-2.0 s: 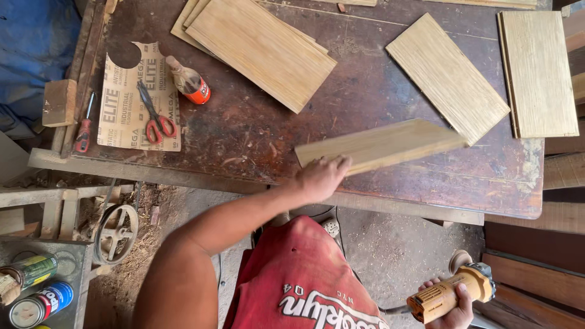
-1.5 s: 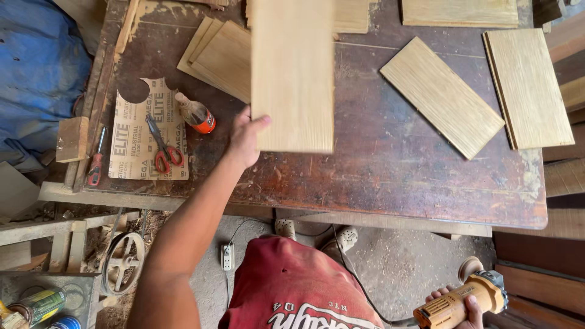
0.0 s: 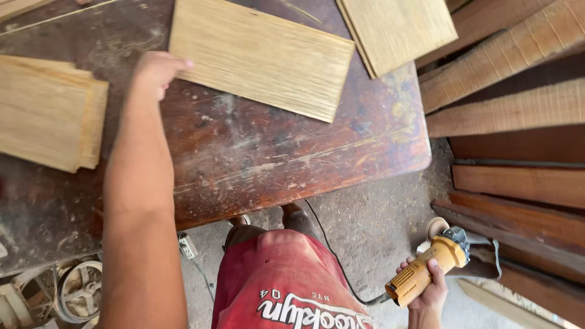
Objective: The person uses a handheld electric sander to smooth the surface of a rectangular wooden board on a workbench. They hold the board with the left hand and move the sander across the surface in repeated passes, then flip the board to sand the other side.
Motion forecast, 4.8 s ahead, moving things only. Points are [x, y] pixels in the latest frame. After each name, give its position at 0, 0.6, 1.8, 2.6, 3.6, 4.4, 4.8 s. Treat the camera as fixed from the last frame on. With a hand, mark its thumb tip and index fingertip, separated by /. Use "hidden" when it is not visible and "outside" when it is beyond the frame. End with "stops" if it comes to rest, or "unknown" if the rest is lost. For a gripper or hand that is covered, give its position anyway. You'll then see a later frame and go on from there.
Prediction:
yellow handheld electric sander: [428, 265] [420, 282] [259, 223] [215, 260] [330, 221] [291, 217] [345, 203]
light rectangular wooden board: [261, 55] [239, 88] [265, 153] stops
left hand: [191, 69]/[183, 69] [243, 99]/[232, 47] [250, 294]/[262, 280] [195, 166]/[190, 145] [191, 187]/[189, 156] [198, 175]/[179, 140] [198, 175]/[180, 141]
right hand: [433, 263]/[420, 257] [417, 283]/[406, 266] [241, 245]/[251, 214] [206, 288]/[214, 261] [319, 229]/[321, 225] [279, 230]/[287, 229] [333, 209]/[336, 209]

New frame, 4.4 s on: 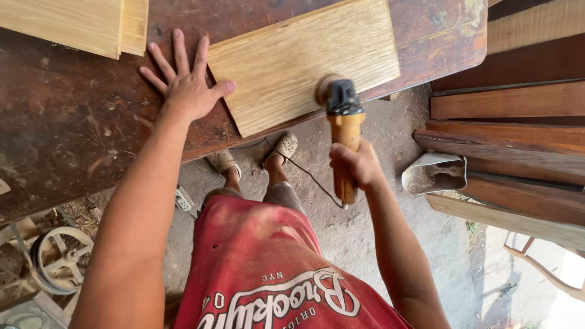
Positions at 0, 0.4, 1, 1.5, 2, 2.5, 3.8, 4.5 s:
yellow handheld electric sander: [346, 135] [404, 119] [406, 124] [274, 169] [287, 165] [328, 138] [395, 105] [392, 122]
left hand: [235, 86]/[204, 39] [233, 87]/[202, 41] [233, 88]/[200, 42] [227, 82]/[206, 36] [231, 79]/[214, 38] [230, 75]/[214, 35] [239, 81]/[207, 35] [234, 79]/[201, 34]
right hand: [333, 149]/[337, 149] [392, 125]/[390, 126] [395, 132]/[391, 134] [267, 186]/[270, 171] [276, 185]/[281, 176] [315, 151]/[317, 151] [385, 113]/[385, 111] [382, 135]/[383, 128]

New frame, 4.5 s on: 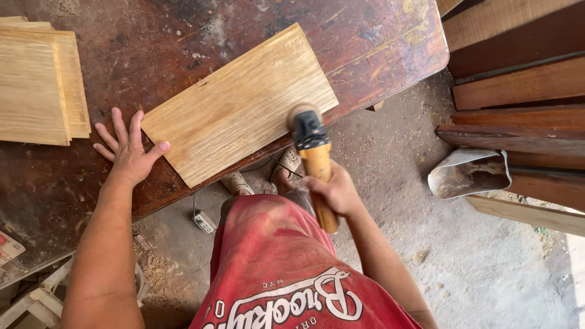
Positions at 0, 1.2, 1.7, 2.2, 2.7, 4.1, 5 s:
yellow handheld electric sander: [316, 164] [233, 199] [231, 170] [312, 110] [276, 145] [251, 151] [286, 131]
left hand: [171, 146]/[140, 113] [158, 134]/[156, 110] [164, 141]/[152, 110] [167, 143]/[151, 108] [167, 140]/[152, 107] [163, 133]/[164, 105] [186, 172]/[140, 147]
right hand: [304, 180]/[311, 170] [224, 216]/[233, 208] [220, 184]/[233, 181] [302, 119]/[307, 120] [269, 162]/[274, 150] [243, 167]/[249, 161] [277, 145]/[282, 138]

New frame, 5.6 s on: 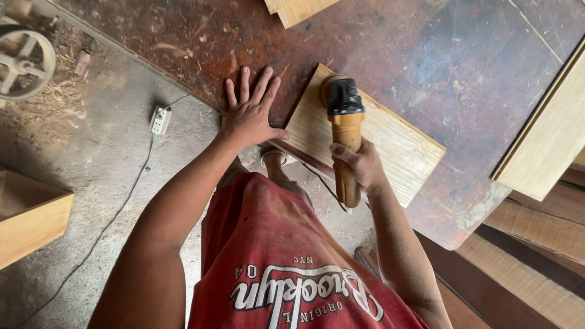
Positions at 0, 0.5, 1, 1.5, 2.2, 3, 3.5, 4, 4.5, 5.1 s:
yellow handheld electric sander: [346, 137] [347, 143] [390, 188] [322, 124] [403, 179] [422, 185] [416, 183] [408, 178] [415, 180] [422, 192]
left hand: [287, 143]/[273, 81] [289, 142]/[277, 84] [286, 142]/[275, 84] [282, 138]/[273, 79] [324, 134]/[344, 87] [334, 126]/[353, 80] [336, 126]/[354, 80] [336, 125]/[356, 80] stops
right hand: [333, 152]/[338, 145] [336, 158]/[338, 151] [383, 191]/[378, 184] [306, 135]/[311, 131] [396, 176]/[389, 177] [415, 185]/[408, 183] [406, 187]/[402, 187] [398, 185]/[402, 179] [407, 182]/[402, 181] [413, 192]/[406, 191]

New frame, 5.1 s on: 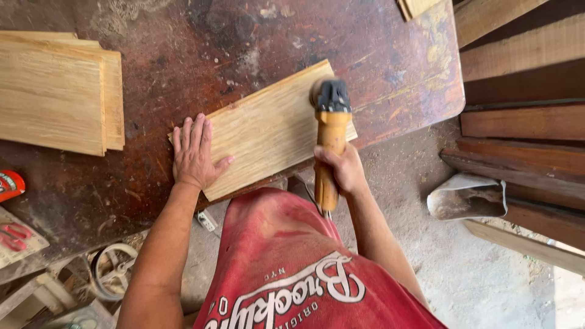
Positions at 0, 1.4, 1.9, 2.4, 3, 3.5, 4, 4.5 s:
yellow handheld electric sander: [331, 139] [243, 174] [309, 131] [290, 147] [306, 156] [323, 142] [297, 166] [278, 184]
left hand: [233, 159]/[207, 120] [203, 177]/[162, 130] [199, 173]/[167, 126] [200, 170]/[166, 125] [203, 169]/[169, 125] [203, 166]/[168, 120] [202, 167]/[168, 123] [192, 153]/[173, 121]
right hand: [318, 151]/[321, 151] [236, 189]/[241, 187] [299, 135]/[305, 137] [281, 161]/[287, 158] [296, 164]/[300, 162] [314, 148]/[317, 149] [290, 182]/[294, 173] [268, 201]/[274, 188]

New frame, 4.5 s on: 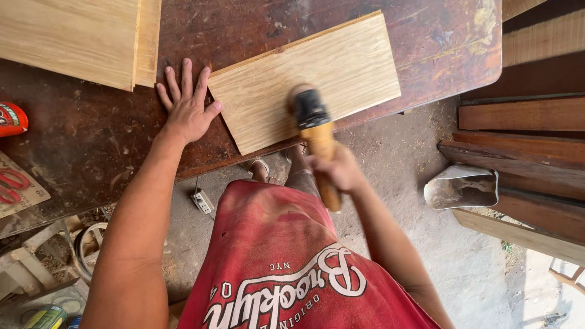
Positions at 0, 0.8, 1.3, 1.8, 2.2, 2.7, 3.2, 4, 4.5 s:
yellow handheld electric sander: [320, 144] [339, 131] [309, 115] [367, 98] [270, 139] [314, 112] [363, 111] [376, 130] [277, 177]
left hand: [224, 108]/[206, 69] [209, 111]/[205, 72] [226, 116]/[206, 74] [231, 130]/[194, 85] [240, 151]/[180, 126] [240, 154]/[186, 125] [251, 127]/[223, 88] [247, 114]/[234, 76] [230, 84]/[231, 59]
right hand: [311, 161]/[313, 151] [328, 139]/[330, 135] [297, 124]/[303, 124] [361, 107]/[360, 106] [271, 161]/[274, 148] [309, 128]/[315, 123] [355, 123]/[354, 120] [365, 139]/[365, 135] [265, 195]/[272, 181]

